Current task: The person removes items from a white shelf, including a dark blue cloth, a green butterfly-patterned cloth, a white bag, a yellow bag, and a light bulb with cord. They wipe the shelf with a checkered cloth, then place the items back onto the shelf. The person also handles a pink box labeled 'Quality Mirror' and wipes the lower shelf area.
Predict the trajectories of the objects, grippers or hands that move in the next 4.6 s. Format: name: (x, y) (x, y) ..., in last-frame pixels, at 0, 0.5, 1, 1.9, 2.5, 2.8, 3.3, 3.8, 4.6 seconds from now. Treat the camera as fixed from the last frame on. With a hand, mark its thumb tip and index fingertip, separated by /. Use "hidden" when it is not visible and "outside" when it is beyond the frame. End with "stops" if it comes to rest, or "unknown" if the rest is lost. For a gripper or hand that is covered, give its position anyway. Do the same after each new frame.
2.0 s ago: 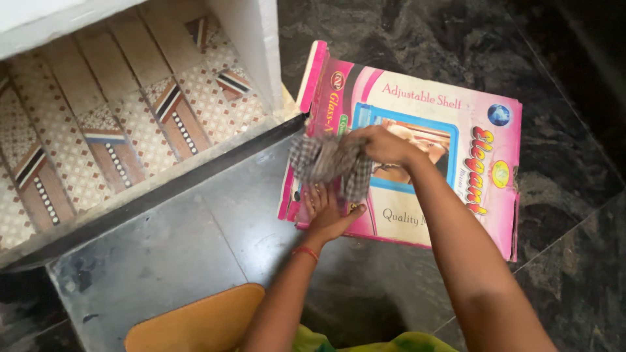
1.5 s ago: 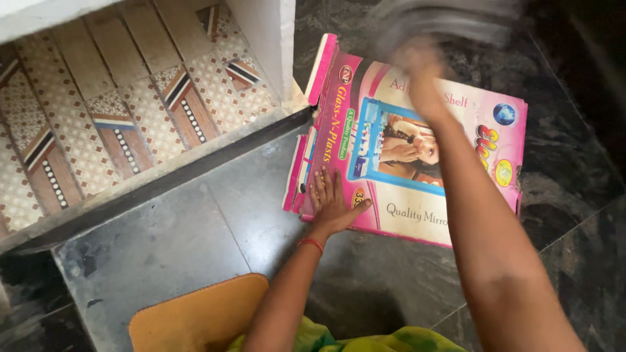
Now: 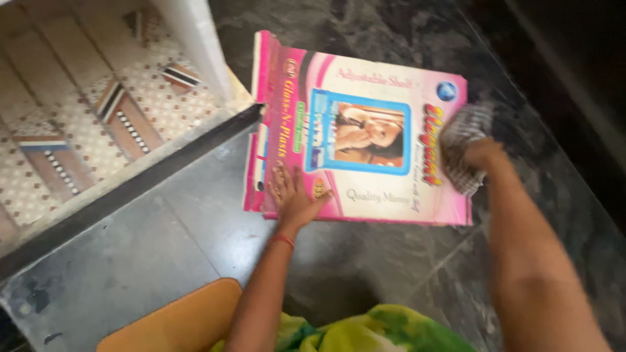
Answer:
checkered cloth: (464, 147) (471, 172) (553, 87) (330, 181) (218, 38) (73, 128) (205, 35) hidden hidden
pink mirror box: (364, 137) (378, 156) (378, 146) (265, 95) stops
left hand: (332, 194)/(292, 164) (349, 195)/(322, 164) (303, 175)/(281, 162) (220, 174)/(232, 175) (58, 180)/(2, 182) (70, 161)/(19, 168) (52, 155)/outside (54, 164)/(4, 170) (57, 163)/outside
right hand: (464, 142)/(476, 138) (515, 173)/(506, 161) (546, 116)/(549, 98) (362, 164)/(350, 148) (234, 47)/(244, 18) (124, 120)/(102, 106) (210, 15)/outside outside outside

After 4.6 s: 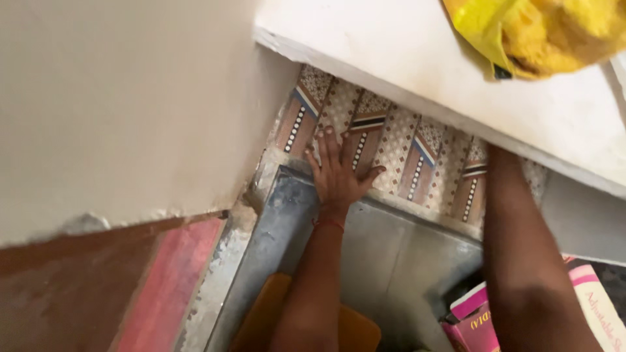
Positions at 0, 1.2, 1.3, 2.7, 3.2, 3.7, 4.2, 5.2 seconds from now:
checkered cloth: hidden (572, 214) (588, 211) (447, 196) (500, 252) outside (455, 222) (514, 195)
left hand: (383, 170)/(346, 131) (407, 195)/(380, 154) (410, 194)/(384, 155) (406, 183)/(381, 152) (407, 185)/(380, 156) (403, 176)/(372, 147) (381, 164)/(356, 134) (386, 168)/(347, 130)
right hand: (495, 62)/(510, 30) (593, 222)/(612, 213) (599, 218)/(618, 210) (445, 245)/(447, 222) (513, 285)/(509, 260) (611, 294)/outside (494, 242)/(505, 231) (559, 222)/(573, 206)

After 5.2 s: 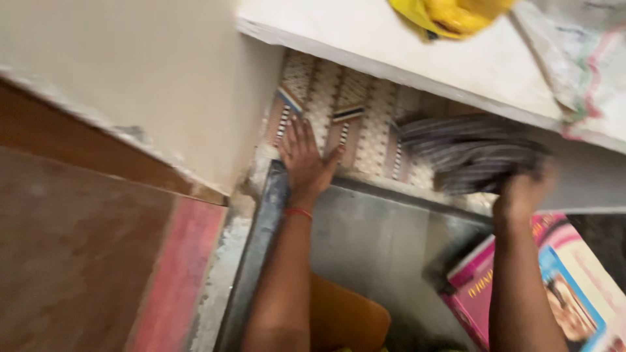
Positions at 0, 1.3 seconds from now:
checkered cloth: (474, 152) (306, 180)
left hand: (343, 150)/(301, 122) (304, 148)/(275, 121)
right hand: (518, 168)/(528, 150) (350, 183)/(336, 167)

